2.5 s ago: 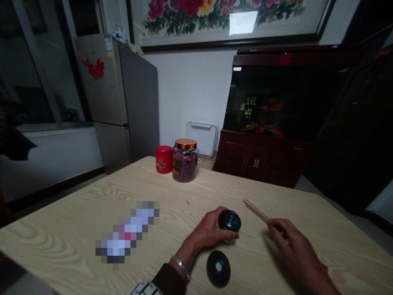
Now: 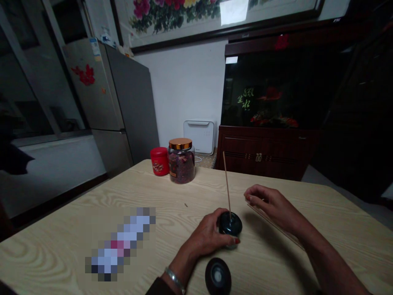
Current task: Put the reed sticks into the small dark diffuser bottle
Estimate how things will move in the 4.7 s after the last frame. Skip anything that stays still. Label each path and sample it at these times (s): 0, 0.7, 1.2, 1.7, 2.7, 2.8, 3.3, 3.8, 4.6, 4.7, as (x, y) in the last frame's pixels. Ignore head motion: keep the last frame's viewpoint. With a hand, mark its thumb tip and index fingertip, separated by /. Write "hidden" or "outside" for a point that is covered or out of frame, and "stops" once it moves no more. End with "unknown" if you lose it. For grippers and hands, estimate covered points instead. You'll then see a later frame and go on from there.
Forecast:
thin wooden reed stick: hidden hidden (263, 224) (263, 213) (240, 185) (236, 185) (232, 184) stops
thin wooden reed stick: hidden hidden hidden hidden hidden hidden hidden (259, 225) (273, 173) (273, 173)
right hand: (248, 196)/(246, 201) (273, 222)/(272, 222) (266, 225)/(265, 225) (263, 212)/(267, 217) (238, 192)/(238, 195) (233, 197)/(232, 200) (262, 216)/(261, 218) (263, 224)/(261, 225) (270, 174)/(270, 174) (269, 175)/(270, 175)

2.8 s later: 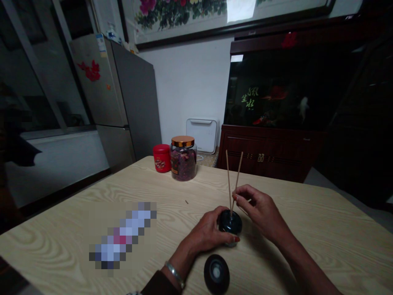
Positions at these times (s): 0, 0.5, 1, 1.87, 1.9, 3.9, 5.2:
thin wooden reed stick: hidden hidden (259, 224) (276, 173) (276, 173) hidden hidden
thin wooden reed stick: hidden hidden hidden hidden hidden (257, 217) (232, 183)
right hand: (234, 195)/(233, 198) (262, 216)/(261, 218) (264, 223)/(261, 224) (272, 174)/(273, 174) (271, 174)/(272, 174) (262, 218)/(261, 219) (238, 196)/(238, 198)

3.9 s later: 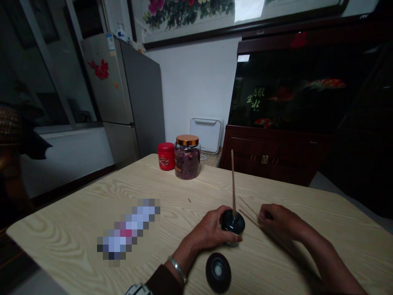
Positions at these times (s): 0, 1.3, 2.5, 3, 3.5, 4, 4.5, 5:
thin wooden reed stick: (260, 218) (237, 183) hidden hidden hidden hidden hidden hidden
thin wooden reed stick: hidden hidden (261, 222) (284, 176) (246, 188) hidden hidden hidden
thin wooden reed stick: hidden hidden hidden (272, 244) (272, 244) (272, 244) (266, 236) (271, 188)
right hand: (266, 219)/(264, 220) (242, 196)/(242, 198) (266, 223)/(264, 224) (286, 174)/(290, 171) (246, 191)/(246, 188) (260, 214)/(260, 218) (274, 238)/(269, 236) (273, 186)/(273, 188)

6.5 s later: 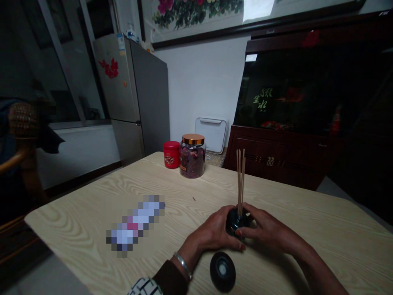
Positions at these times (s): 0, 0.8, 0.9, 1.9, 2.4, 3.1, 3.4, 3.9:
small dark diffuser bottle: (237, 225) (235, 193) (236, 193) (236, 193) (236, 193) (235, 196) (234, 218) (235, 224)
bunch of wooden reed sticks: (241, 183) (239, 159) (240, 160) (240, 160) (240, 160) (242, 163) (240, 177) (280, 227)
left hand: (246, 253)/(240, 207) (228, 220)/(226, 208) (227, 220)/(226, 211) (208, 167)/(202, 97) (212, 187)/(208, 148) (228, 211)/(223, 193) (243, 245)/(240, 206) (244, 248)/(237, 215)
right hand: (239, 230)/(233, 213) (236, 194)/(239, 186) (244, 203)/(243, 203) unknown

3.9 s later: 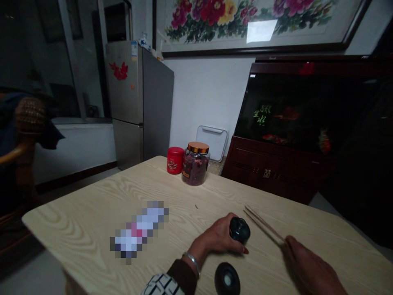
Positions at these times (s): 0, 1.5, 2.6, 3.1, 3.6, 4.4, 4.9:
small dark diffuser bottle: (239, 234) (238, 231) (238, 231) (238, 231) (239, 231) (247, 256) (247, 256)
round black bottle cap: (227, 279) (243, 216) (243, 218) (242, 218) (242, 218) (255, 238) (255, 238)
bunch of wooden reed sticks: (279, 238) hidden (278, 254) stops
left hand: (248, 258)/(240, 225) (244, 254)/(241, 218) (247, 255)/(240, 220) (247, 255)/(242, 219) (247, 254)/(243, 219) (232, 275)/(236, 230) (274, 196)/(244, 210)
right hand: (286, 244)/(284, 240) (243, 220)/(248, 211) (272, 213)/(271, 203) (245, 221)/(254, 196) (239, 220)/(241, 210) (272, 254)/(267, 247) outside/(360, 245)

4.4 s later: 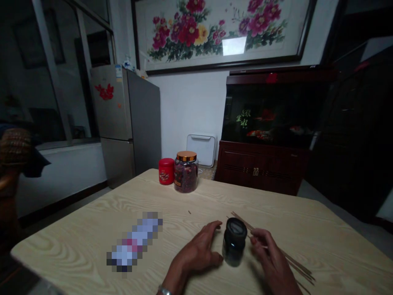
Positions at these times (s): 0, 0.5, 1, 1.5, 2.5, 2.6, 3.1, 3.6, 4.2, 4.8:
small dark diffuser bottle: (233, 247) (233, 247) (233, 247) (233, 247) (232, 237) (231, 237) (232, 237) (231, 237) (231, 237) (227, 232)
round black bottle cap: (236, 229) (236, 229) (236, 229) (236, 229) (234, 222) (234, 221) (233, 222) (233, 222) (252, 215) (238, 272)
left hand: (222, 266)/(223, 226) (233, 188)/(218, 204) (201, 174)/(210, 205) (202, 182)/(209, 209) (241, 251)/(239, 226) (240, 251)/(239, 226) (241, 251)/(239, 227) (240, 249)/(239, 223) (239, 249)/(235, 223) (235, 249)/(230, 222)
right hand: (252, 239)/(250, 236) (307, 185)/(298, 215) (312, 182)/(302, 219) (288, 191)/(285, 224) (232, 232)/(228, 205) (232, 229)/(226, 211) (235, 233)/(224, 207) (231, 236)/(225, 208) (247, 221)/(246, 206) (236, 277)/(241, 261)

